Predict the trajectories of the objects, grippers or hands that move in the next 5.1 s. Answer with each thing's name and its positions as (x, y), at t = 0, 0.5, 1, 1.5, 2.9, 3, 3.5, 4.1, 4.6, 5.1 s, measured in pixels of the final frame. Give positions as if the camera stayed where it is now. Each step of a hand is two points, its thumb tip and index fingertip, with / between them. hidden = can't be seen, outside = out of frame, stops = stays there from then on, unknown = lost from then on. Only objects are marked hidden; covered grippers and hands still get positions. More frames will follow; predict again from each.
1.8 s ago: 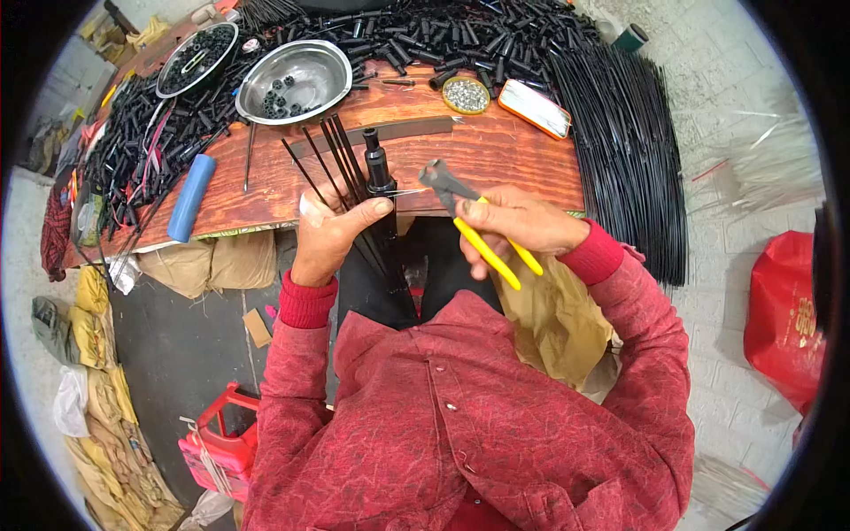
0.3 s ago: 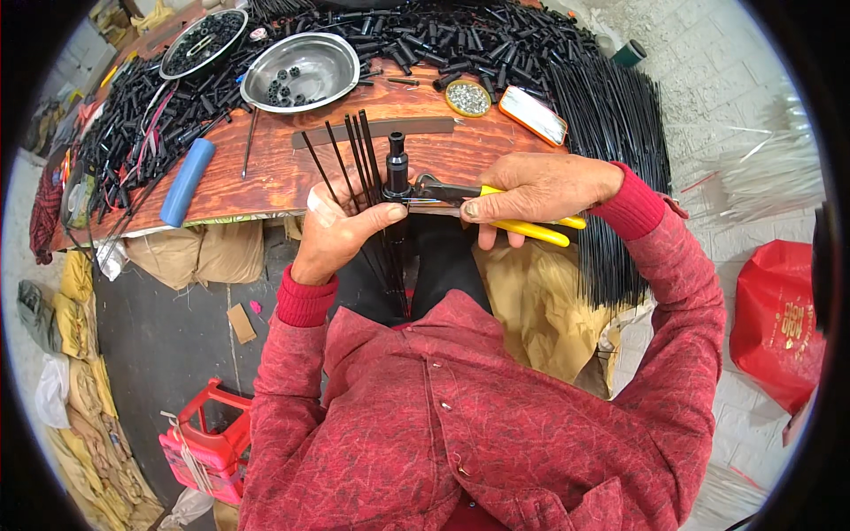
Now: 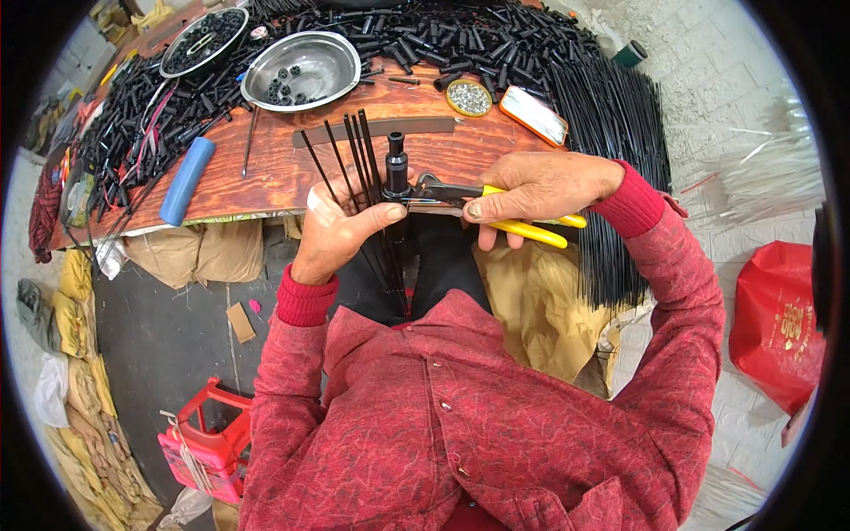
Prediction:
yellow-handled cutting pliers: (489, 208) (490, 205) (492, 204) (492, 204) (439, 221) (433, 220) (393, 224) (394, 224) (415, 231) (478, 172)
black umbrella rib and shaft assembly: (382, 212) (382, 212) (383, 210) (386, 211) (360, 213) (356, 211) (346, 205) (351, 199) (341, 215) (338, 222)
left hand: (403, 208)/(404, 174) (402, 209)/(404, 173) (403, 206)/(405, 172) (405, 208)/(406, 174) (375, 210)/(367, 170) (369, 211)/(362, 167) (360, 201)/(351, 169) (366, 194)/(359, 162) (351, 211)/(337, 172) (347, 223)/(337, 177)
right hand: (467, 209)/(485, 231) (466, 211)/(484, 228) (470, 208)/(487, 230) (471, 213)/(493, 230) (426, 229)/(446, 247) (421, 228)/(434, 245) (387, 231)/(389, 241) (382, 231)/(392, 233) (410, 250)/(423, 246) (468, 179)/(484, 170)

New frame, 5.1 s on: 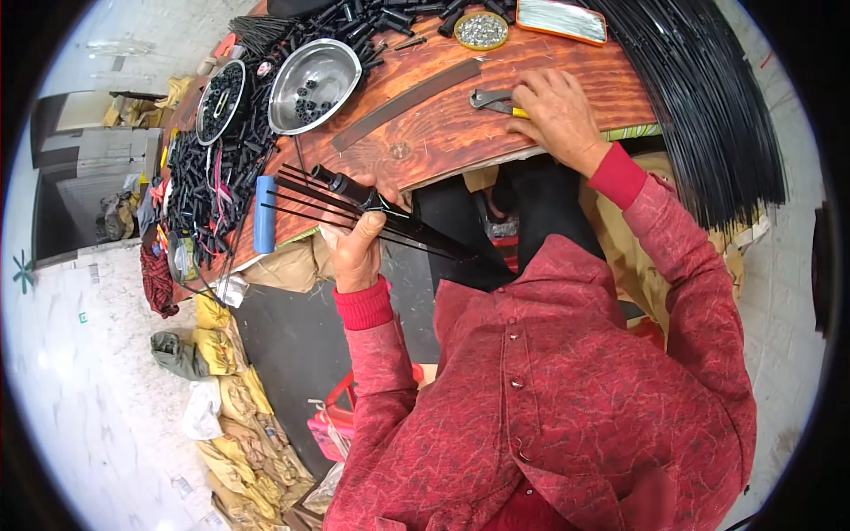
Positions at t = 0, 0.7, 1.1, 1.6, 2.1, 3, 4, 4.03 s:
black umbrella rib and shaft assembly: (377, 218) (385, 213) (382, 213) (391, 213) (405, 198) (374, 211) (360, 229) (359, 230)
left hand: (382, 218)/(364, 177) (384, 209)/(360, 171) (380, 209)/(356, 174) (397, 206)/(371, 170) (416, 188)/(396, 164) (376, 203)/(363, 172) (366, 228)/(352, 191) (365, 229)/(351, 192)
right hand: (515, 118)/(526, 102) (423, 216)/(401, 191) (419, 207)/(407, 191) (427, 234)/(419, 191) (435, 200)/(432, 191) (415, 204)/(415, 196) (457, 175)/(457, 169) (446, 184)/(446, 179)

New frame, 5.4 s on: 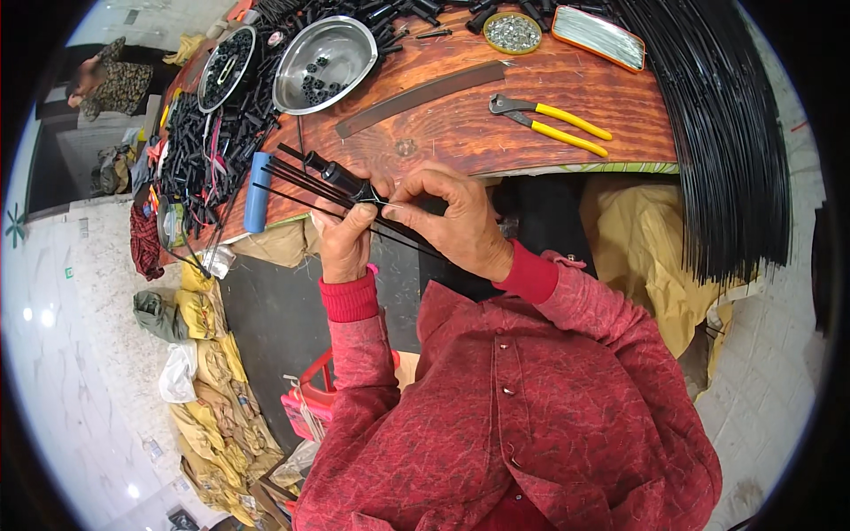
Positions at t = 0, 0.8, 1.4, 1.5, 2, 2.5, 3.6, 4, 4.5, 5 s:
yellow-handled cutting pliers: (543, 121) (543, 121) (543, 121) (543, 121) (543, 121) (543, 121) (545, 119) (498, 166) (490, 167) (497, 162)
black umbrella rib and shaft assembly: (368, 208) (377, 207) (390, 201) (389, 201) (393, 200) (397, 201) stops
left hand: (370, 209)/(360, 172) (384, 201)/(358, 167) (402, 193)/(377, 161) (402, 193)/(378, 162) (408, 183)/(384, 157) (413, 187)/(386, 160) (409, 186)/(390, 158) (413, 186)/(397, 163) (416, 189)/(398, 165) (420, 189)/(400, 165)
right hand: (394, 213)/(405, 202) (399, 213)/(411, 198) (427, 199)/(423, 187) (429, 195)/(426, 183) (433, 185)/(434, 177) (438, 190)/(442, 192) (546, 127)/(549, 132) (502, 193)/(504, 174) (510, 187)/(491, 165) (497, 193)/(504, 157)

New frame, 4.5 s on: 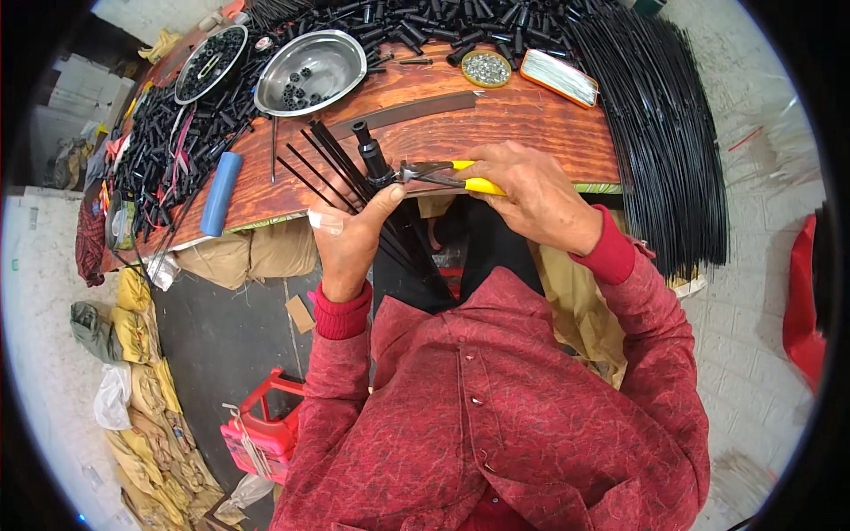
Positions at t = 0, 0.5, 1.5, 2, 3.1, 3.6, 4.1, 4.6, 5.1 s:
yellow-handled cutting pliers: (465, 177) (473, 170) (488, 201) (488, 186) (492, 207) (494, 199) (486, 206) (492, 207) (495, 196)
black umbrella rib and shaft assembly: (379, 202) (383, 202) (380, 224) (389, 214) stops
left hand: (400, 189)/(385, 166) (403, 190)/(387, 167) (412, 218)/(399, 185) (417, 205)/(406, 176) (416, 212)/(407, 179) (415, 213)/(405, 179) (416, 211)/(406, 179) stops
right hand: (483, 194)/(467, 174) (474, 196)/(481, 166) (475, 203)/(529, 228) (517, 229)/(503, 176) (518, 198)/(522, 230) (521, 199)/(512, 224) (510, 208)/(520, 244) (519, 225)/(493, 217) (526, 209)/(500, 206)

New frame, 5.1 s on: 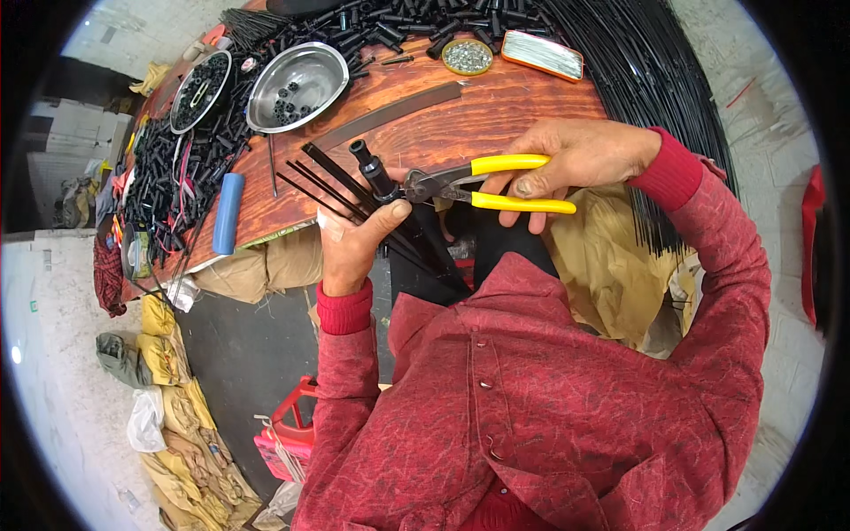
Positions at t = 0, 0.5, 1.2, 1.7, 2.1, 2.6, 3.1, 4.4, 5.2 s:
yellow-handled cutting pliers: (482, 183) (477, 176) (461, 188) (458, 184) (452, 139) (454, 176) (455, 185) (441, 189) (467, 209)
black umbrella rib and shaft assembly: (385, 216) (382, 216) (375, 213) (377, 211) (374, 212) (372, 207) (376, 208) (361, 216) (370, 228)
left hand: (409, 207)/(398, 175) (406, 206)/(395, 175) (394, 203)/(381, 176) (396, 196)/(382, 159) (398, 210)/(378, 162) (390, 200)/(373, 159) (392, 198)/(372, 162) (382, 209)/(357, 170) (395, 225)/(381, 193)
right hand: (514, 193)/(490, 193) (509, 189)/(491, 193) (477, 195)/(471, 216) (474, 191)/(488, 220) (469, 150)/(478, 157) (478, 189)/(464, 185) (483, 199)/(461, 190) (466, 205)/(448, 189) (500, 231)/(499, 234)

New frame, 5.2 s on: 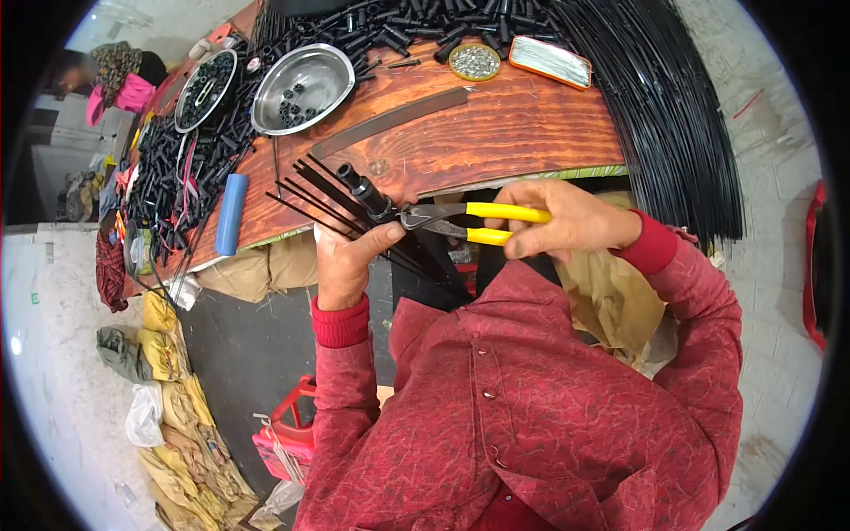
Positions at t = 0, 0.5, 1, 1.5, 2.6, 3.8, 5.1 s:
yellow-handled cutting pliers: (475, 222) (479, 221) (488, 217) (494, 225) (516, 146) (497, 140) (497, 140)
black umbrella rib and shaft assembly: (376, 232) (381, 220) (384, 227) (394, 225) (384, 197) (405, 174) (413, 193)
left hand: (401, 230)/(388, 197) (404, 222)/(390, 187) (414, 225)/(403, 184) (419, 227)/(407, 185) (395, 191)/(388, 167) (397, 180)/(371, 133) (387, 180)/(399, 155)
right hand: (507, 242)/(506, 244) (510, 185)/(507, 251) (519, 200)/(511, 227) (516, 185)/(524, 269) (521, 168)/(529, 156) (423, 165)/(400, 191) (453, 147)/(422, 174)

